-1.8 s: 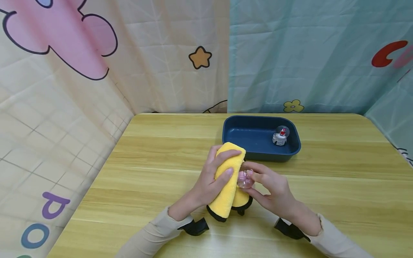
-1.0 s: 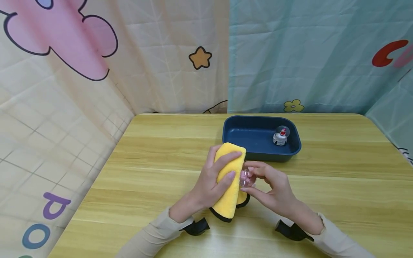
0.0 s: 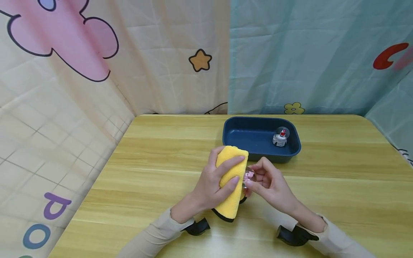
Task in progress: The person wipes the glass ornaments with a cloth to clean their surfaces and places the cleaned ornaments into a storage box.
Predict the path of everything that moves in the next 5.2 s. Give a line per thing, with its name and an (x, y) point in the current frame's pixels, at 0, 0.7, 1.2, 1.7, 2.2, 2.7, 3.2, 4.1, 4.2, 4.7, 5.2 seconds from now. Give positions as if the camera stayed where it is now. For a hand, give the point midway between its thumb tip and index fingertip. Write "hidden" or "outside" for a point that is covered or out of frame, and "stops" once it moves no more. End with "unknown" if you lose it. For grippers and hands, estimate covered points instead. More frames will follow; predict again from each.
left hand: (240, 170) (239, 168) (237, 166) (236, 164) (235, 163) (236, 163) (237, 168) stops

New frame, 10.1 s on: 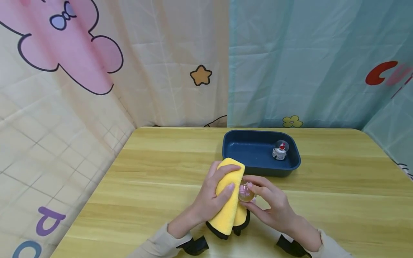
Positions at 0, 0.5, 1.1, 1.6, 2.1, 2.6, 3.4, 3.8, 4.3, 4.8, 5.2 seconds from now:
right hand: (243, 198) (245, 196) (245, 193) (248, 191) (246, 191) (243, 194) (242, 196) (242, 197) (245, 199) (245, 195) (246, 188)

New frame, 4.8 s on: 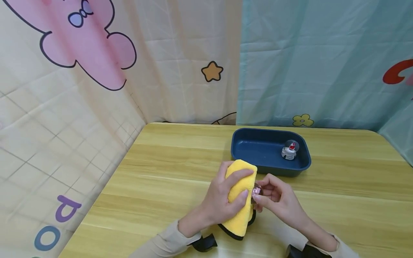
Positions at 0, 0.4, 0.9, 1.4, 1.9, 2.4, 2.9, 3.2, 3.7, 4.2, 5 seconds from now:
left hand: (249, 183) (244, 177) (229, 158) (228, 157) (231, 159) (231, 158) (232, 158) (232, 158) (232, 158) (233, 159) (235, 160)
right hand: (254, 194) (255, 188) (281, 151) (272, 146) (270, 147) (274, 146) (274, 161) (272, 168) (268, 178) (260, 189) (257, 187)

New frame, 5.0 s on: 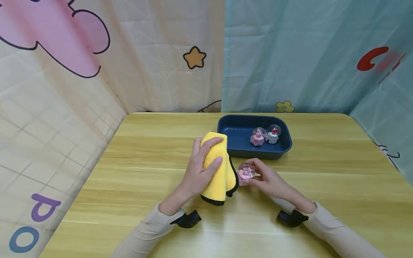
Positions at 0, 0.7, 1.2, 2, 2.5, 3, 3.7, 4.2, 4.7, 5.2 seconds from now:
glass globe ornament with pink base: (246, 174) (247, 172) (241, 172) (235, 168) (234, 166) (234, 167) (235, 167) (236, 166) (237, 168) (240, 170)
left hand: (222, 150) (228, 153) (231, 156) (227, 154) (224, 154) (226, 156) (227, 156) (227, 156) (228, 158) (230, 162)
right hand: (242, 174) (238, 173) (231, 172) (233, 168) (234, 167) (234, 171) (235, 176) (235, 175) (236, 175) (238, 174)

